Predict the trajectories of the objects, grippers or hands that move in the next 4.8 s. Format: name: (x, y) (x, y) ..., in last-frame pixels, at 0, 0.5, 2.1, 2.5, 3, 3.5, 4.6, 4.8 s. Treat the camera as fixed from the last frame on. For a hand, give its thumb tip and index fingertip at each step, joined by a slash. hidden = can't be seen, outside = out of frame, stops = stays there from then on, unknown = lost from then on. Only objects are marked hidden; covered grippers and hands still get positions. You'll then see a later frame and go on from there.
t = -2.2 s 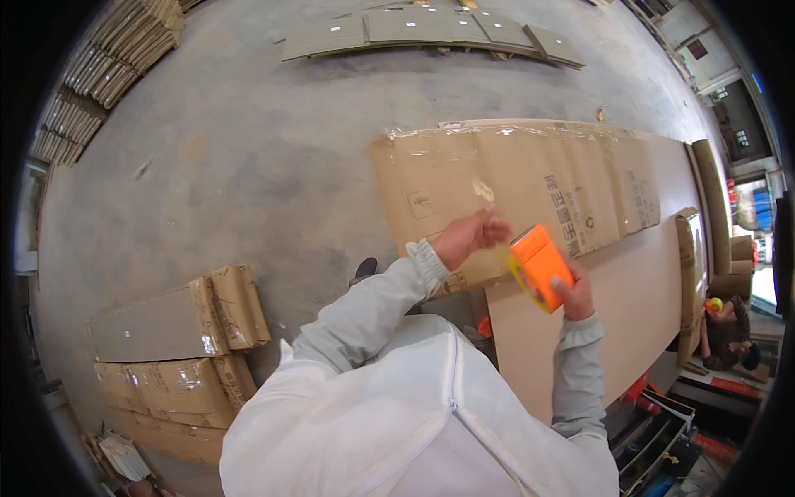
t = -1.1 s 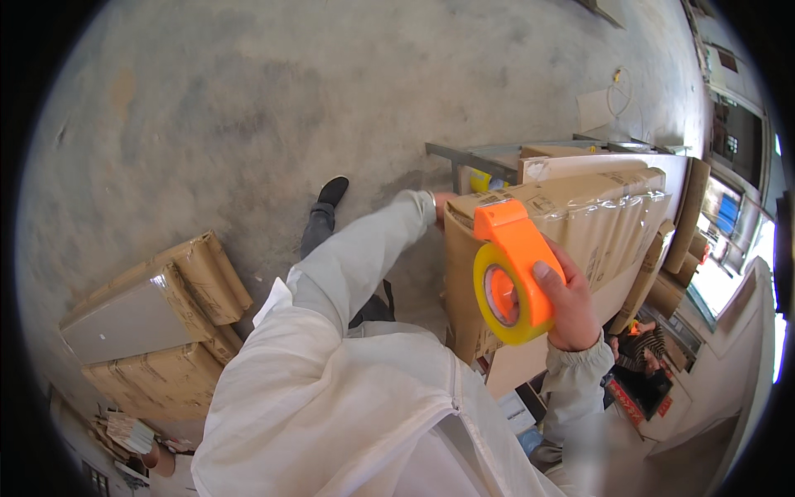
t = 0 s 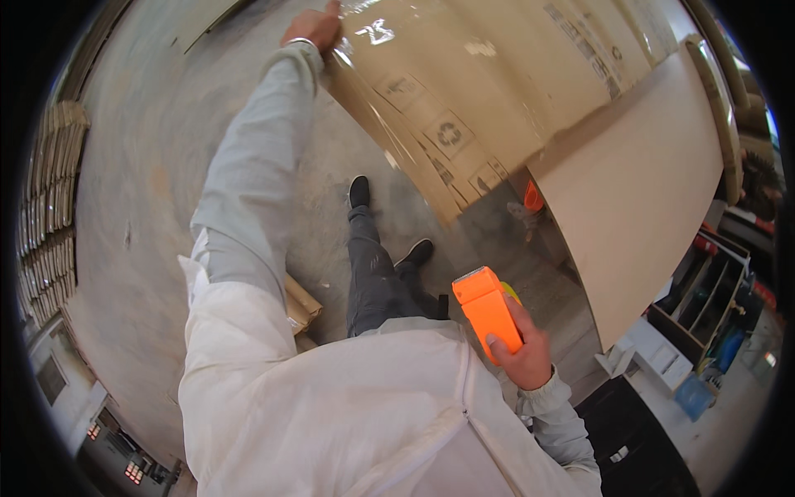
orange tape dispenser with yellow tape roll: (488, 313) (502, 267) (326, 7) (374, 67) (439, 149) (520, 282) (367, 85) (307, 22)
left hand: (331, 9)/(322, 17) (331, 29)/(316, 9) (298, 3)/(293, 4) (350, 50)/(332, 16) (352, 42)/(336, 15) (377, 66)/(350, 33) (373, 100)/(380, 105) (299, 15)/(301, 16)
right hand: (488, 338)/(507, 292) (507, 289)/(516, 252) (546, 186)/(538, 186) (342, 15)/(341, 37) (440, 162)/(435, 134) (530, 304)/(532, 268) (519, 229)/(510, 215) (556, 229)/(550, 220)

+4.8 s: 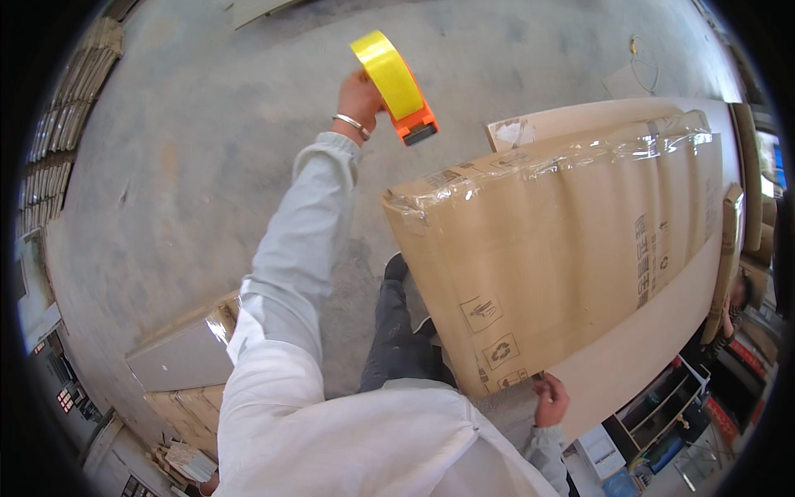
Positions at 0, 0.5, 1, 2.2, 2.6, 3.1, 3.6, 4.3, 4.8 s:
orange tape dispenser with yellow tape roll: (394, 84) (517, 303) (520, 381) (470, 399) (482, 418) (602, 310) (620, 358) stops
long flat cardboard package with printed characters: (590, 242) (590, 242) (590, 242) (592, 218) (617, 217) (614, 218) (610, 205) (566, 231) (586, 232)
left hand: (393, 82)/(393, 82) (506, 222)/(515, 185) (497, 230)/(510, 189) (456, 335)/(462, 318) (472, 348)/(478, 339) (474, 195)/(462, 170) (477, 183)/(474, 174) (455, 388)/(431, 352) (512, 400)/(514, 390)
right hand: (546, 384)/(544, 375) (540, 210)/(508, 192) (528, 348)/(527, 307) (467, 387)/(477, 373) (490, 409)/(495, 393) (607, 325)/(604, 317) (625, 290)/(630, 287) (542, 406)/(543, 412) (545, 403)/(556, 405)

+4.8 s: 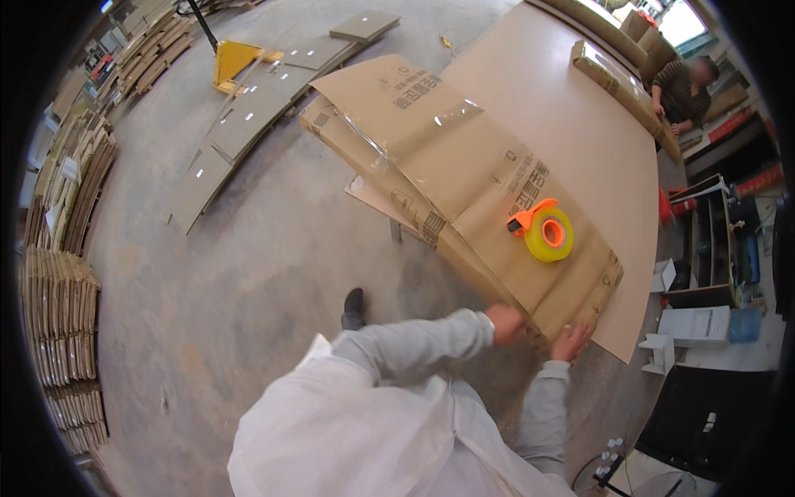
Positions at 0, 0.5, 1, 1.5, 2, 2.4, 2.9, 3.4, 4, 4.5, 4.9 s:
long flat cardboard package with printed characters: (472, 193) (445, 160) (423, 126) (426, 111) (437, 130) (440, 149) (423, 154) (420, 161) (401, 142) (389, 131) (374, 118)
left hand: (518, 333)/(516, 327) (414, 218)/(428, 191) (360, 222)/(382, 206) (411, 108)/(425, 104) (463, 134)/(485, 128) (441, 117)/(447, 118) (404, 115)/(412, 110) (397, 112)/(398, 124) (373, 104)/(379, 115) (358, 108)/(361, 104) (359, 108)/(364, 101)
right hand: (568, 322)/(583, 316) (548, 317)/(564, 320) (427, 205)/(453, 203) (388, 176)/(415, 173) (375, 184)/(393, 198) (385, 190)/(382, 228) (366, 203)/(374, 237) (364, 217)/(380, 249) (335, 204)/(352, 231) (293, 173)/(292, 206) (292, 171)/(283, 200)

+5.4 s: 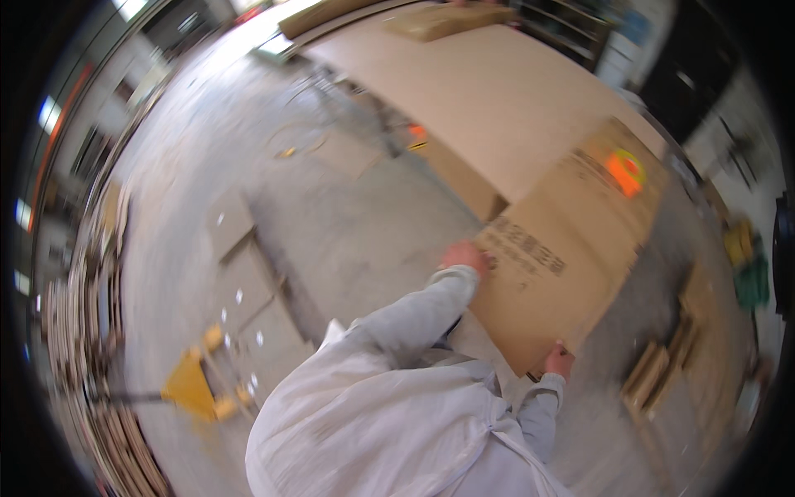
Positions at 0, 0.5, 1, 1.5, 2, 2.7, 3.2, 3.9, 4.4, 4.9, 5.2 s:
left hand: (489, 255)/(466, 254) (494, 257)/(471, 252) (481, 243)/(457, 245) (475, 237)/(454, 239) (474, 234)/(456, 239) (471, 239)/(451, 239) (472, 239)/(454, 242) (467, 239)/(452, 239) (462, 240)/(444, 234) (457, 248)/(447, 244) (461, 256)/(464, 250)
right hand: (557, 339)/(566, 353) (557, 341)/(568, 354) (540, 334)/(551, 355) (538, 334)/(549, 348) (540, 333)/(547, 347) (540, 332)/(548, 345) (539, 333)/(548, 345) (537, 335)/(550, 348) (536, 334)/(540, 343) (542, 332)/(543, 338) (532, 338)/(537, 345)

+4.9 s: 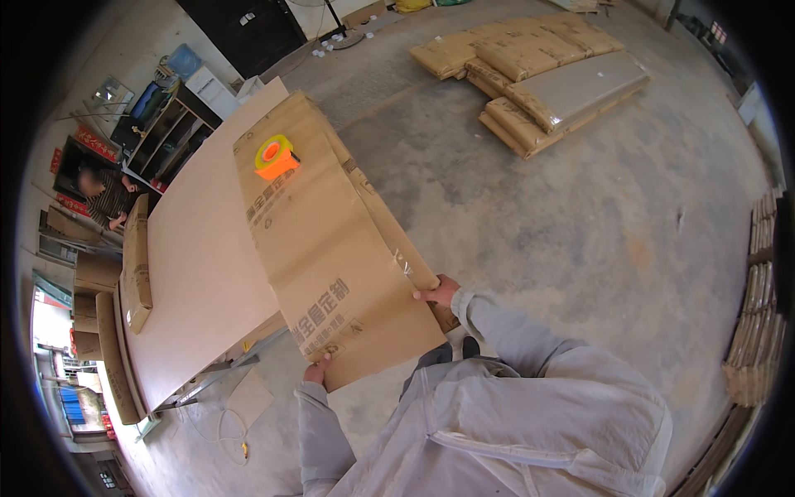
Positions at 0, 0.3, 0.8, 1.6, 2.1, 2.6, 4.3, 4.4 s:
long flat cardboard package with printed characters: (317, 230) (320, 228) (322, 219) (322, 209) (323, 212) (326, 213) (315, 220) (314, 219)
left hand: (328, 354)/(326, 359) (333, 358)/(330, 350) (341, 367)/(341, 360) (342, 362)/(343, 355) (323, 369)/(335, 359) (325, 364)/(335, 352) (307, 333)/(315, 338) (306, 334)/(315, 339)
right hand: (415, 298)/(428, 286) (422, 302)/(436, 288) (435, 306)/(446, 297) (443, 299)/(444, 285) (444, 302)/(447, 286) (450, 302)/(444, 294) (441, 244)/(438, 223) (440, 242)/(439, 222)

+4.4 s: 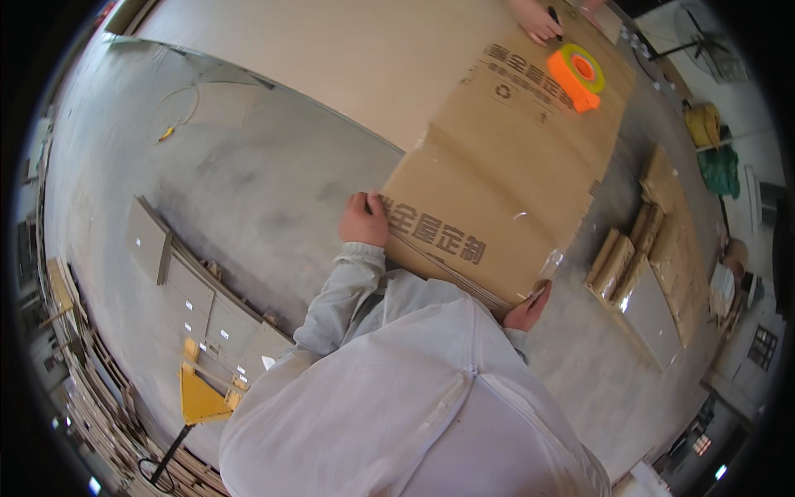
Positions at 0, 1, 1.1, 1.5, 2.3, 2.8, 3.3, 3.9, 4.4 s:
orange tape dispenser with yellow tape roll: (576, 75) (576, 75) (576, 75) (576, 75) (563, 113) (522, 159) (522, 163) (530, 154) (463, 275)
long flat cardboard package with printed characters: (522, 149) (532, 138) (530, 135) (531, 132) (526, 126) (533, 122) (517, 124) (505, 167) (484, 207)
left hand: (374, 193)/(372, 202) (395, 259)/(376, 240) (408, 262)/(411, 244) (414, 243)/(412, 238) (414, 240)/(413, 238) (417, 235)/(403, 232) (421, 245)/(408, 247) (448, 266)/(407, 248) (439, 283)/(443, 268)
right hand: (530, 296)/(546, 284) (488, 290)/(490, 271) (485, 290)/(487, 270) (506, 273)/(506, 251) (559, 107)/(581, 91) (523, 172)/(549, 143) (528, 186)/(539, 142) (546, 178)/(529, 136) (497, 286)/(449, 247)

